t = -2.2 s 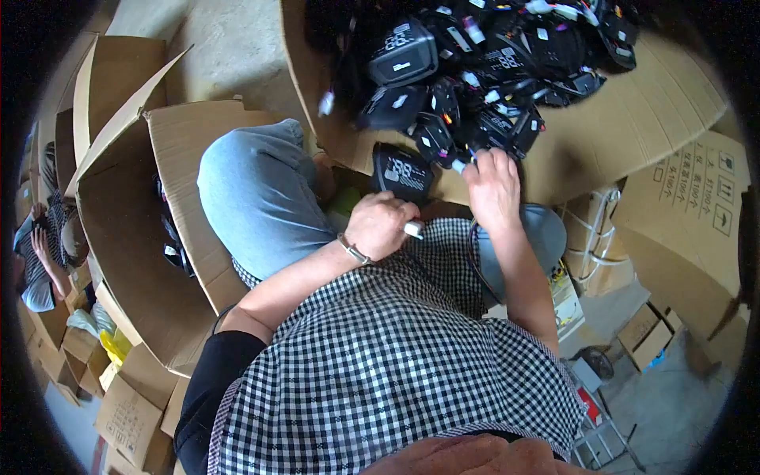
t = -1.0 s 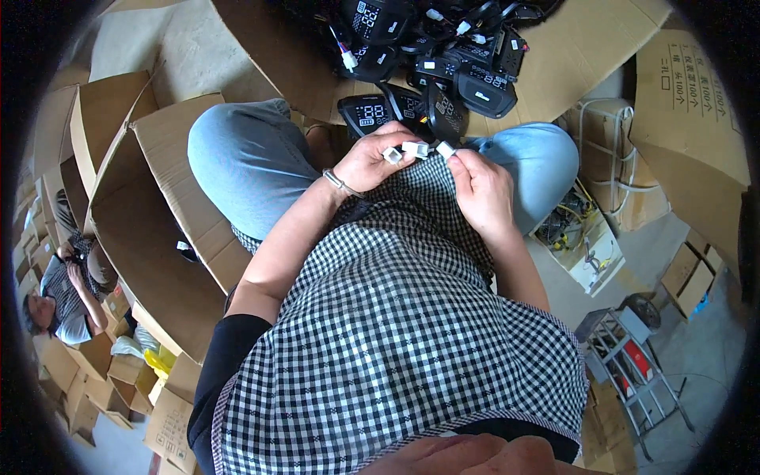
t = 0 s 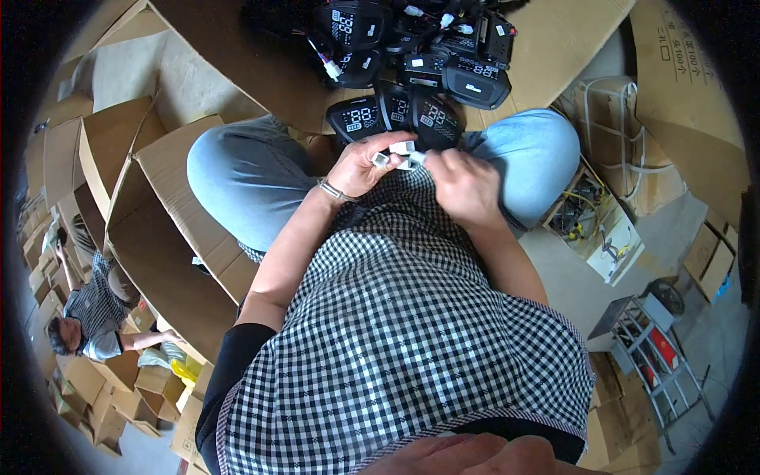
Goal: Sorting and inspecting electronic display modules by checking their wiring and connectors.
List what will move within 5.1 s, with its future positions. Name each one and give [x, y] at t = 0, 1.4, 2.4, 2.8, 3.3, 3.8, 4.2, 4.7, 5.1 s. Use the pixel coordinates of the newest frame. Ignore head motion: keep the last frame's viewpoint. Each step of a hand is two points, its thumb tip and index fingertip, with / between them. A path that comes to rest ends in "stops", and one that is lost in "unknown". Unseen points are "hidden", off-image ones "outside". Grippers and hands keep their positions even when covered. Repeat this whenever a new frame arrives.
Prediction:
white test plug with colored wires: [417, 157] [506, 84] [457, 117] [413, 63] [396, 164] [366, 74] [363, 67] [409, 166] [449, 156]
black display module: [354, 118] [204, 146] hidden hidden hidden hidden hidden hidden hidden
black display module: [397, 108] [233, 151] hidden hidden hidden hidden hidden hidden hidden
black display module: [436, 119] [263, 163] hidden hidden hidden hidden hidden hidden hidden
black display module: [476, 82] [476, 82] [413, 148] [412, 112] [389, 120] [386, 126] [368, 116] [386, 101] [385, 114]
black display module: hidden hidden hidden hidden [356, 72] [356, 72] [332, 57] [451, 112] [444, 122]
left hand: [404, 158]/[411, 138] [130, 218]/[130, 194] [285, 140]/[306, 124] [365, 101]/[365, 91] [389, 173]/[391, 156] [377, 164]/[370, 158] [370, 134]/[360, 130] [416, 145]/[424, 135] [428, 168]/[433, 154]
right hand: [437, 167]/[439, 165] [510, 90]/[512, 92] [457, 123]/[453, 126] [417, 69]/[419, 70] [402, 165]/[412, 175] [371, 79]/[375, 77] [378, 70]/[380, 68] [413, 170]/[409, 171] [452, 161]/[438, 166]

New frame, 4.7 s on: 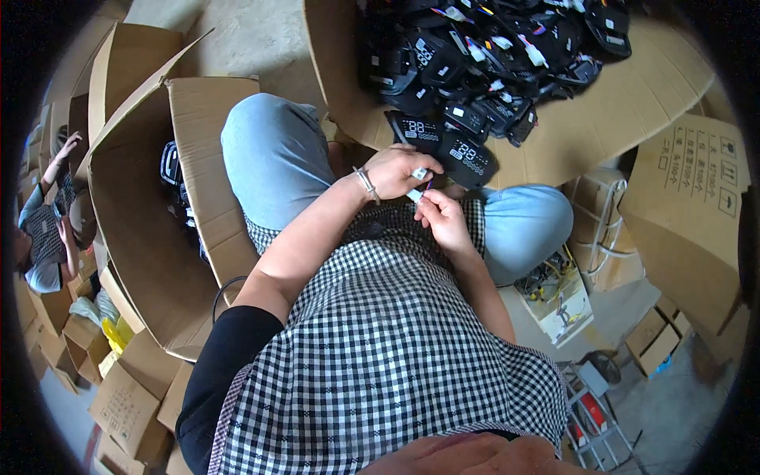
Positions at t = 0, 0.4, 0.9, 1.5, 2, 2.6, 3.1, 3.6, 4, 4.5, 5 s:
white test plug with colored wires: [414, 196] [458, 197] [442, 204] [521, 53] [445, 179] [472, 193] [438, 197] [456, 170] [434, 98] [486, 165] [438, 205]
black display module: [416, 132] [413, 144] [405, 140] [402, 131] [398, 127] [388, 136] [383, 131] [377, 129] [384, 128] [382, 123] [382, 139]
black display module: [468, 160] [462, 167] [455, 162] [452, 160] [440, 152] [424, 142] [417, 138] [411, 134] [420, 135] [421, 139] [421, 144]
black display module: hidden hidden hidden [511, 89] [451, 98] [457, 157] [450, 152] [446, 144] [444, 160] [439, 149] [447, 148]
black display module: hidden hidden hidden hidden hidden hidden hidden hidden [485, 101] [481, 138] [482, 168]
left hand: [430, 179]/[439, 173] [436, 203]/[443, 192] [430, 200]/[435, 191] [431, 182]/[430, 174] [438, 183]/[453, 158] [431, 196]/[436, 184] [417, 194]/[432, 184] [409, 193]/[418, 181] [418, 175]/[407, 163] [416, 165]/[407, 157] [430, 203]/[432, 191]
right hand: [417, 200]/[412, 200] [460, 203]/[445, 204] [452, 208]/[448, 216] [523, 61]/[526, 56] [457, 186]/[457, 181] [475, 201]/[470, 203] [444, 205]/[443, 217] [461, 177]/[460, 184] [443, 107]/[445, 107] [484, 176]/[480, 163] [437, 213]/[437, 207]

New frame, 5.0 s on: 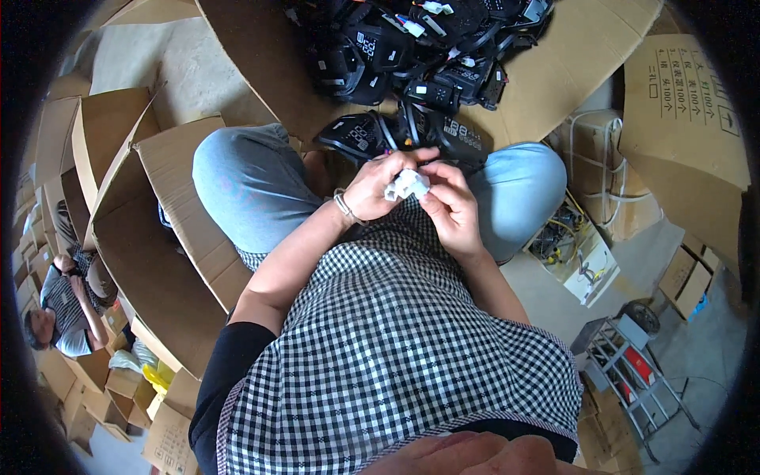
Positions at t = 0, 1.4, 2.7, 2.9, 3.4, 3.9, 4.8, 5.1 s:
white test plug with colored wires: [420, 188] [412, 179] [416, 130] [417, 141] [420, 185] [399, 190] [364, 95] [348, 92]
black display module: [458, 140] [443, 143] hidden hidden hidden hidden hidden hidden
black display module: hidden hidden [386, 113] [375, 126] [394, 133] [391, 137] [390, 136] [390, 144]
black display module: hidden hidden hidden hidden hidden hidden [345, 84] [372, 68]
left hand: [414, 187]/[412, 175] [403, 183]/[410, 170] [320, 156]/[321, 112] [408, 170]/[413, 118] [411, 182]/[407, 155] [401, 183]/[391, 179] [413, 187]/[404, 176] [413, 190]/[405, 178]
right hand: [420, 196]/[420, 190] [416, 186]/[417, 188] [429, 136]/[428, 122] [420, 156]/[422, 145] [427, 191]/[428, 190] [400, 194]/[402, 205] [380, 100]/[378, 99] [368, 93]/[368, 93]

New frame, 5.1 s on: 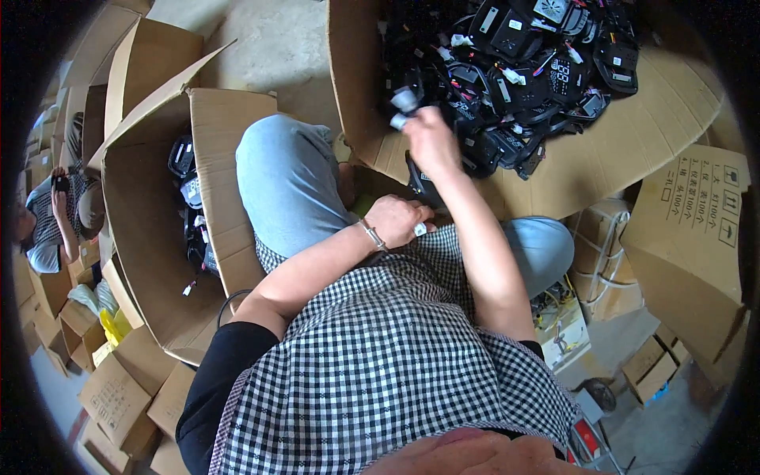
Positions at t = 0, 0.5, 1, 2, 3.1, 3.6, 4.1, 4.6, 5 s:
white test plug with colored wires: [399, 121] [426, 166] [455, 219] [475, 123] [457, 179] [446, 204] [442, 213] [437, 110] [526, 161]
black display module: [423, 182] [427, 168] [421, 167] [409, 155] [407, 149] [404, 153] [406, 153] [410, 149] [409, 147]
black display module: [430, 107] [471, 179] [465, 183] [457, 173] [436, 149] [436, 157] [437, 154] [441, 152] [442, 145]
black display module: hidden hidden hidden [477, 107] [459, 162] [453, 176] [453, 177] [456, 184] [458, 178]
black display module: hidden hidden hidden hidden hidden hidden hidden [491, 129] [522, 139]
left hand: [431, 230]/[426, 217] [441, 218]/[452, 194] [438, 222]/[444, 210] [426, 180]/[424, 181] [431, 193]/[441, 175] [427, 207]/[438, 194] [424, 212]/[438, 198] [432, 197]/[435, 185] [433, 189]/[428, 180]
right hand: [418, 129]/[417, 128] [433, 221]/[434, 213] [456, 226]/[455, 236] [483, 134]/[484, 130] [467, 195]/[470, 192] [468, 211]/[465, 200] [463, 219]/[460, 211] [451, 111]/[450, 108] [516, 169]/[514, 165]

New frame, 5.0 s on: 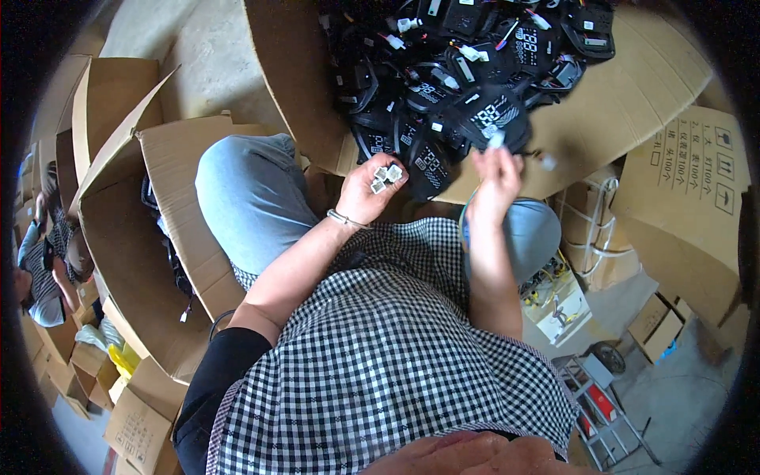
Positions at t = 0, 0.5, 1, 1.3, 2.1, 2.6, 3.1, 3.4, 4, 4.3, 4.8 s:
white test plug with colored wires: [495, 140] [431, 168] [402, 96] [423, 191] [450, 191] [405, 225] [506, 135] [496, 135] [491, 169] [454, 165] [407, 187]
black display module: [376, 142] [375, 145] [378, 145] [361, 145] [366, 147] [356, 151] [274, 116] [103, 193] hidden hidden hidden
black display module: [407, 137] [409, 143] [409, 149] [406, 148] [397, 144] [388, 148] [285, 137] [109, 202] hidden hidden hidden
black display module: [429, 166] [425, 166] [428, 178] [428, 185] [429, 203] [423, 204] [275, 220] [101, 224] hidden hidden hidden
black display module: [489, 119] [443, 122] [437, 131] [433, 137] [435, 146] [424, 158] [266, 193] [85, 229] hidden hidden hidden
black display module: hidden hidden hidden hidden hidden hidden [511, 133] [511, 134] [447, 157] [415, 174] [389, 163]
left hand: [405, 180]/[399, 172] [404, 196]/[405, 188] [401, 185]/[400, 180] [410, 190]/[410, 174] [416, 198]/[415, 183] [396, 228]/[402, 217] [159, 177]/[158, 156] [89, 245]/[85, 246] [288, 161]/[290, 143] [343, 152]/[351, 131] [394, 192]/[397, 188]
right hand: [486, 150]/[484, 146] [436, 176]/[440, 171] [410, 102]/[413, 101] [409, 180]/[412, 160] [450, 202]/[446, 206] [407, 229]/[411, 235] [507, 143]/[511, 142] [498, 141]/[499, 143] [490, 177]/[482, 175] [461, 173]/[451, 170] [417, 193]/[418, 191]

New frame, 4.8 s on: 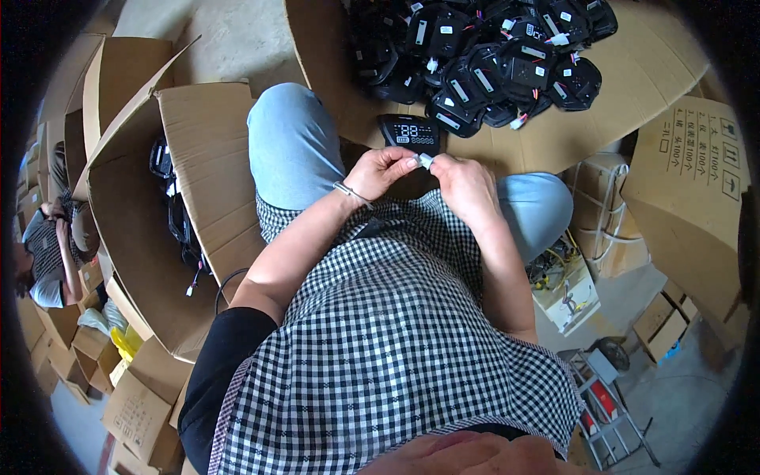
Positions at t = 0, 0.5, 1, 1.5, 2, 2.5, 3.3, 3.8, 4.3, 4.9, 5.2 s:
white test plug with colored wires: [426, 160] [438, 151] [550, 111] [498, 137] [429, 175] [419, 187] [504, 99] [475, 135] [437, 182] [437, 189] [427, 188]
black display module: [408, 135] [413, 136] [414, 135] [396, 128] [386, 127] [385, 130] [393, 128] [384, 124] [382, 130] [380, 129] [377, 126]
black display module: [522, 69] [522, 69] [504, 92] [437, 130] [429, 130] [426, 126] [443, 131] [430, 120] [429, 132] [425, 133] [423, 126]
black display module: hidden hidden hidden hidden [489, 116] [489, 116] [480, 117] [460, 157] [466, 147] stops
left hand: [413, 164]/[416, 162] [415, 174]/[414, 169] [418, 178]/[421, 163] [422, 172]/[430, 152] [419, 177]/[411, 164] [411, 186]/[410, 177] [423, 173]/[416, 161] [423, 165]/[426, 135] [431, 190]/[445, 165] [428, 195]/[429, 181] [413, 187]/[424, 177]
right hand: [437, 166]/[437, 165] [450, 155]/[446, 165] [543, 114]/[532, 110] [429, 180]/[425, 171] [436, 179]/[432, 191] [432, 189]/[431, 201] [499, 107]/[495, 108] [424, 176]/[421, 169] [422, 176]/[430, 156] [441, 194]/[437, 206] [434, 190]/[432, 206]

